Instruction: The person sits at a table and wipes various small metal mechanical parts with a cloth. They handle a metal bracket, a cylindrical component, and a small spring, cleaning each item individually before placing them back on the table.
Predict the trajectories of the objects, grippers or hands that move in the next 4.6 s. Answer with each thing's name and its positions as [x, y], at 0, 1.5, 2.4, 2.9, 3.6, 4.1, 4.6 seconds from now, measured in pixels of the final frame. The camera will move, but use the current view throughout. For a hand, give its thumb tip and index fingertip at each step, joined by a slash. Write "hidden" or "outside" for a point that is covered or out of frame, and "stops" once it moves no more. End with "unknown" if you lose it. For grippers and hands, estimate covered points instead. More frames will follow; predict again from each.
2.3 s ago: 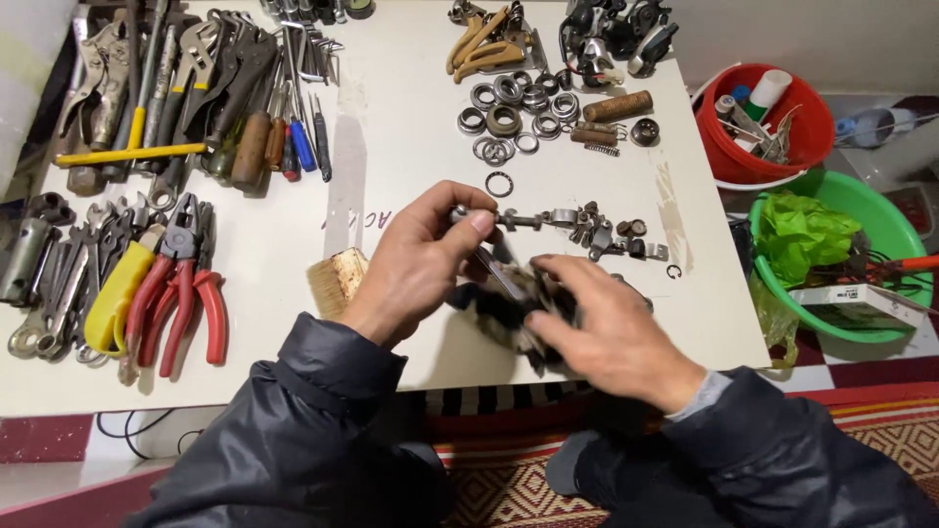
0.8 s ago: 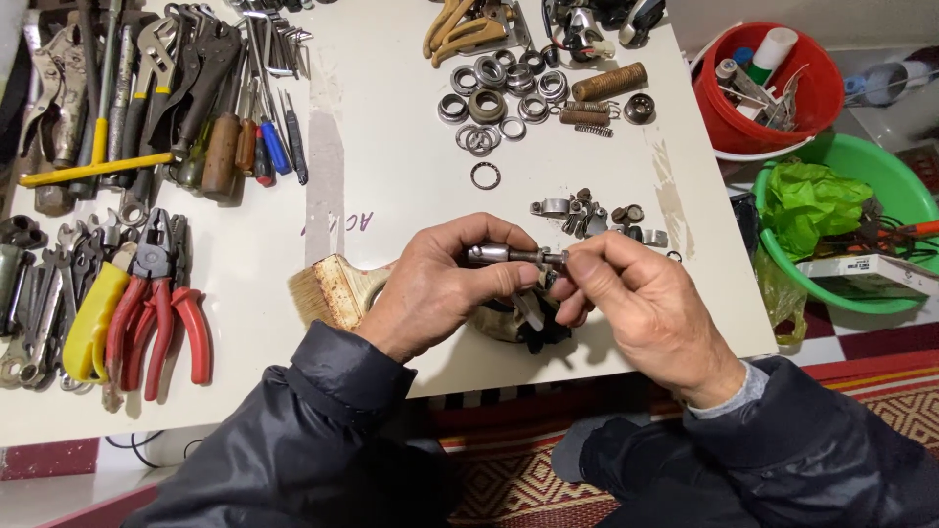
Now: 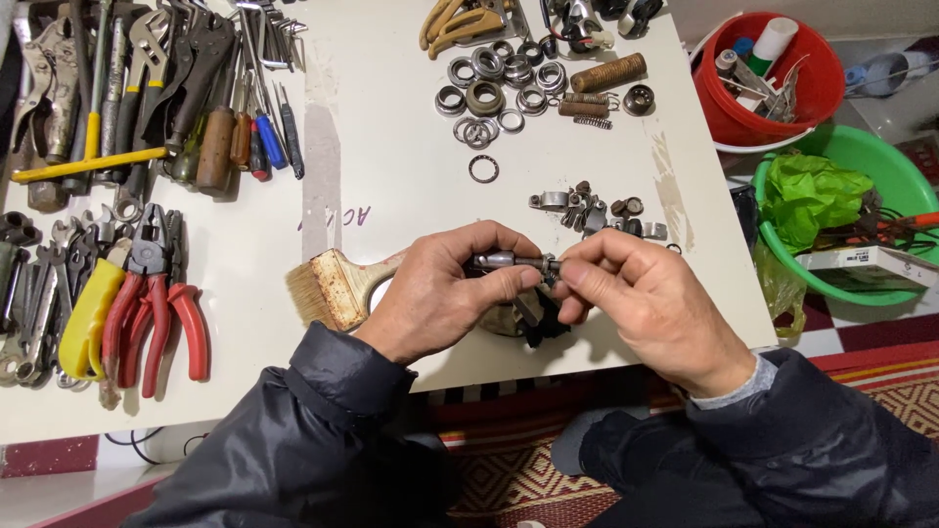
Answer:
right hand: [571, 267]/[560, 270] [558, 288]/[555, 265] [559, 289]/[557, 269] [557, 294]/[557, 263] [564, 279]/[558, 303] [565, 280]/[561, 305] [563, 287]/[563, 300]

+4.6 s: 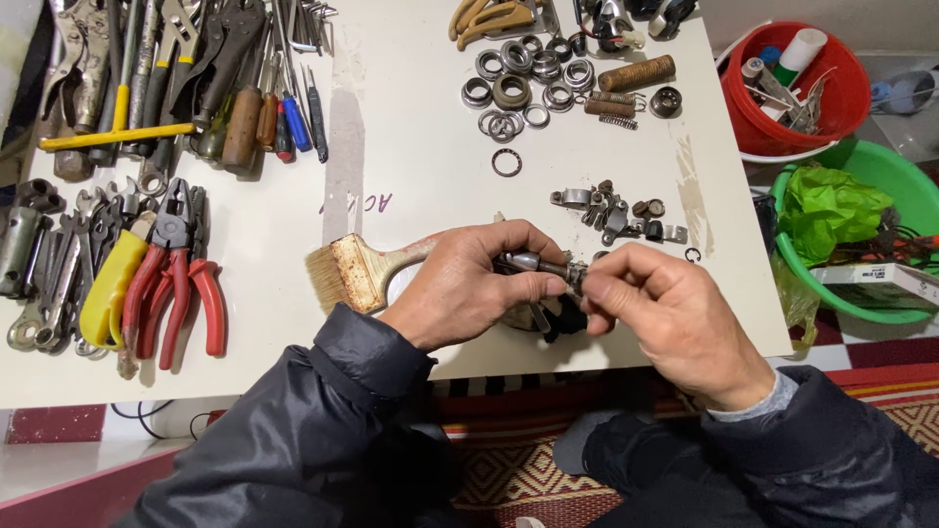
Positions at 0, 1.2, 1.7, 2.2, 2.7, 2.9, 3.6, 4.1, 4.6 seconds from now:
right hand: [588, 283]/[587, 296] [591, 275]/[579, 281] [597, 269]/[584, 312] [596, 275]/[580, 315] [597, 275]/[577, 306] [580, 301]/[584, 291] [602, 273]/[576, 314] [595, 286]/[582, 301] [592, 288]/[579, 301]

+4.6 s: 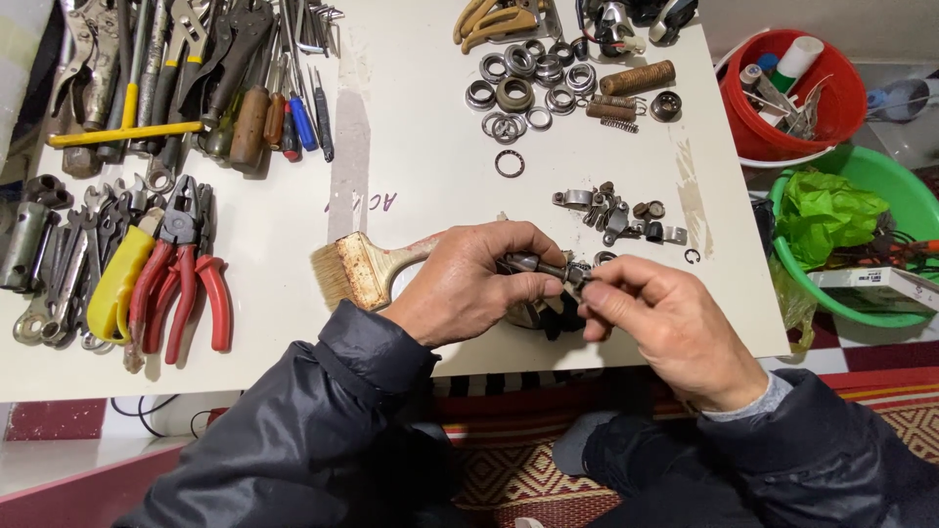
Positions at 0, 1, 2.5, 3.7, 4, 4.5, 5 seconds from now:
metal shaft with lever handle: [525, 264] [524, 265] [522, 272] [518, 268] [507, 275] [512, 268] [518, 265]
small metal bracket fitting: [578, 273] [578, 276] [579, 281] [575, 279] [570, 292] [576, 277] [578, 279]
left hand: [560, 290]/[559, 265] [565, 292]/[561, 269] [558, 284]/[557, 278] [550, 286]/[547, 274] [545, 269]/[536, 273] [554, 278]/[545, 272] [551, 289]/[551, 265]
right hand: [593, 285]/[580, 298] [595, 284]/[585, 294] [593, 293]/[585, 304] [585, 295]/[576, 320] [578, 307]/[578, 287] [587, 298]/[585, 303] [599, 278]/[578, 314]

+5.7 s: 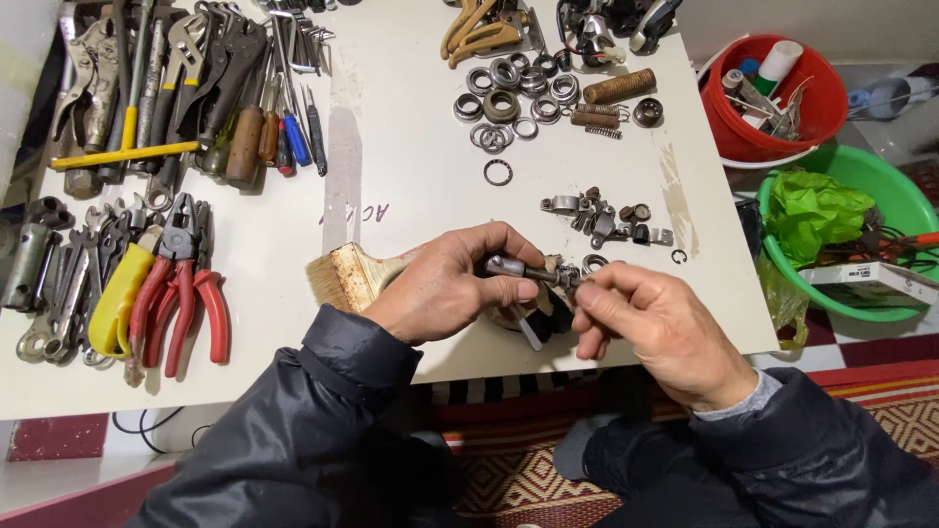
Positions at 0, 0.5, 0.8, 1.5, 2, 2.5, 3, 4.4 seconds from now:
metal shaft with lever handle: [508, 270] [516, 280] [442, 238] [456, 292] [556, 435] [519, 437] [512, 438] [534, 408]
left hand: [540, 292]/[540, 270] [546, 296]/[548, 280] [470, 231]/[460, 216] [471, 264]/[467, 267] [573, 435]/[579, 433] [532, 425]/[540, 426] [521, 421]/[526, 422] [540, 390]/[540, 388]
right hand: [584, 286]/[572, 302] [565, 306]/[553, 296] [544, 336]/[542, 317] [563, 480]/[554, 476] [546, 423]/[551, 428] [564, 432]/[568, 432] [532, 365]/[540, 363] [555, 395]/[559, 392]

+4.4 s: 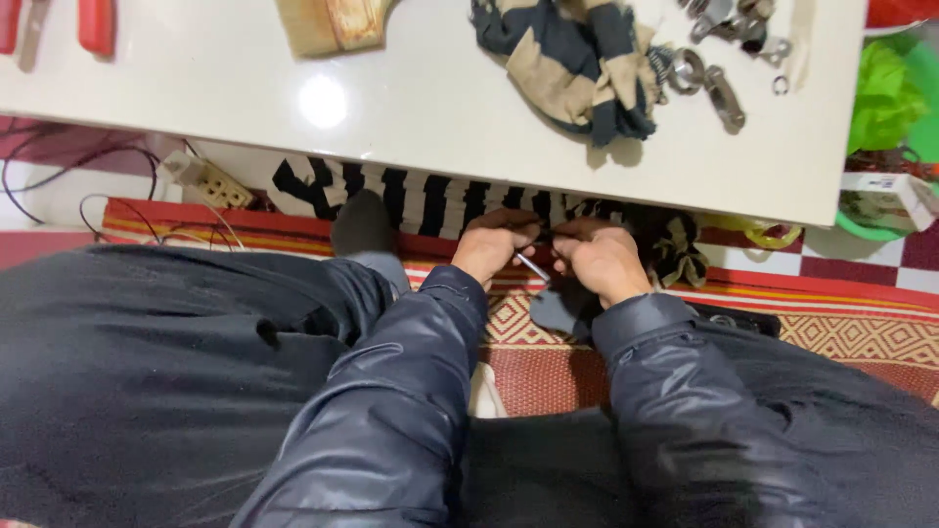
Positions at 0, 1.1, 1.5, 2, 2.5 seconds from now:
black and beige striped cloth: [569, 66] [569, 66] [590, 45] outside outside
metal shaft with lever handle: [525, 252] outside outside outside outside
left hand: [539, 233]/[536, 232] outside outside outside outside
right hand: [554, 242]/[555, 240] [668, 93]/[684, 24] [629, 70]/[626, 35] outside outside

